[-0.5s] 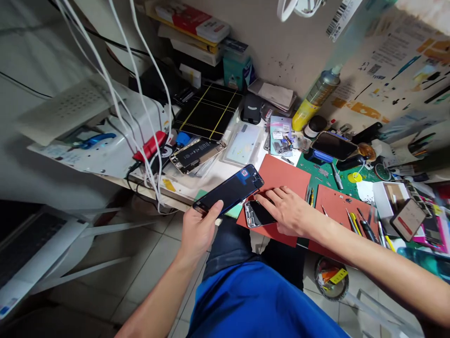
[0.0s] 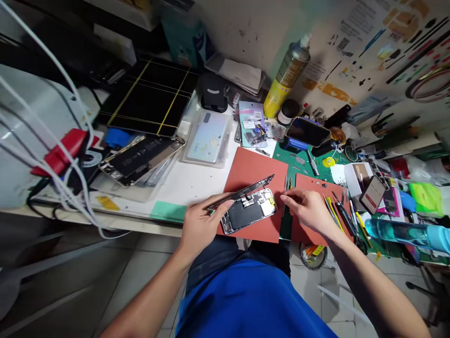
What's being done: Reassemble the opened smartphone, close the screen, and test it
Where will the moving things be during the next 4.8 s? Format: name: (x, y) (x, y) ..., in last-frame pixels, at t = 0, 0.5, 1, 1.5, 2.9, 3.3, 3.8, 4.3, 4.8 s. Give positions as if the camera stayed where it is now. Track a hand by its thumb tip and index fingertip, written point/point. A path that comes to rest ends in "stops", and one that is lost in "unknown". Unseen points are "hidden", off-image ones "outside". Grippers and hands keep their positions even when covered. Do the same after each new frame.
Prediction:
black smartphone screen panel: (240, 192) (247, 195) (248, 198) (249, 198) stops
left hand: (231, 201)/(232, 194) (236, 203)/(240, 195) (236, 205)/(243, 197) (236, 205)/(244, 196) stops
right hand: (283, 195)/(282, 201) (263, 191)/(273, 201) (261, 193)/(265, 199) (260, 193)/(265, 198) (263, 196)/(269, 201) (263, 196)/(264, 202) stops

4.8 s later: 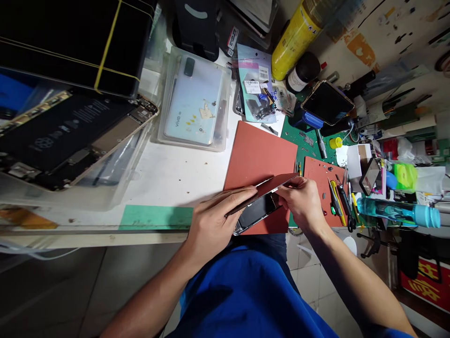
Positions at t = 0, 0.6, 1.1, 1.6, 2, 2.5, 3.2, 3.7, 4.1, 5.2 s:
left hand: (244, 203)/(260, 189) (246, 201)/(259, 190) (248, 202)/(261, 189) (247, 202)/(262, 189) (244, 204)/(261, 192) (245, 204)/(260, 191) (244, 203)/(260, 190) (245, 203)/(261, 190) (245, 202)/(261, 189) (249, 208)/(265, 198)
right hand: (275, 186)/(277, 190) (275, 185)/(276, 189) (261, 193)/(262, 200) (265, 193)/(262, 200) (264, 194)/(265, 203) (268, 194)/(272, 206) (266, 193)/(267, 201) (267, 192)/(265, 199) (266, 192)/(264, 198) (280, 204)/(265, 217)

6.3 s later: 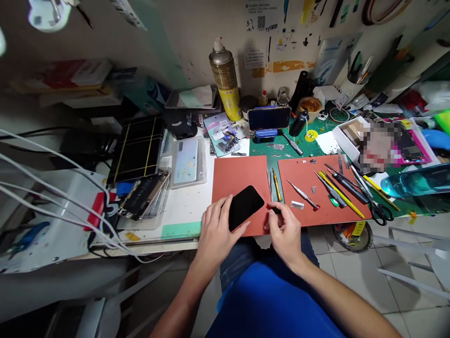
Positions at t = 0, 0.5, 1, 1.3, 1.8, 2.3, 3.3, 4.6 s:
left hand: (245, 220)/(233, 195) (247, 214)/(233, 193) (247, 213)/(232, 192) (246, 213)/(232, 191) (247, 212)/(232, 191) (246, 211)/(231, 189) (249, 210)/(230, 186) (247, 211)/(232, 190)
right hand: (272, 212)/(268, 207) (268, 216)/(265, 201) (268, 217)/(266, 200) (268, 218)/(265, 200) (268, 219)/(264, 200) (267, 220)/(265, 198) (264, 222)/(263, 197) (268, 219)/(265, 200)

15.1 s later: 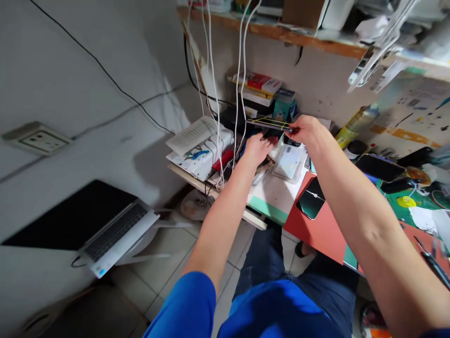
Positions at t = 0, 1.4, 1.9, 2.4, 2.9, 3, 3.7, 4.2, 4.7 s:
black tablet with yellow rubber bands: (271, 125) (277, 124) (279, 113) (291, 139) (346, 295) (370, 326) outside hidden hidden
left hand: (265, 133)/(271, 130) (278, 126)/(275, 124) (278, 124)/(276, 125) (259, 123)/(280, 133) (309, 246)/(320, 249) (330, 261)/(336, 263) outside unknown

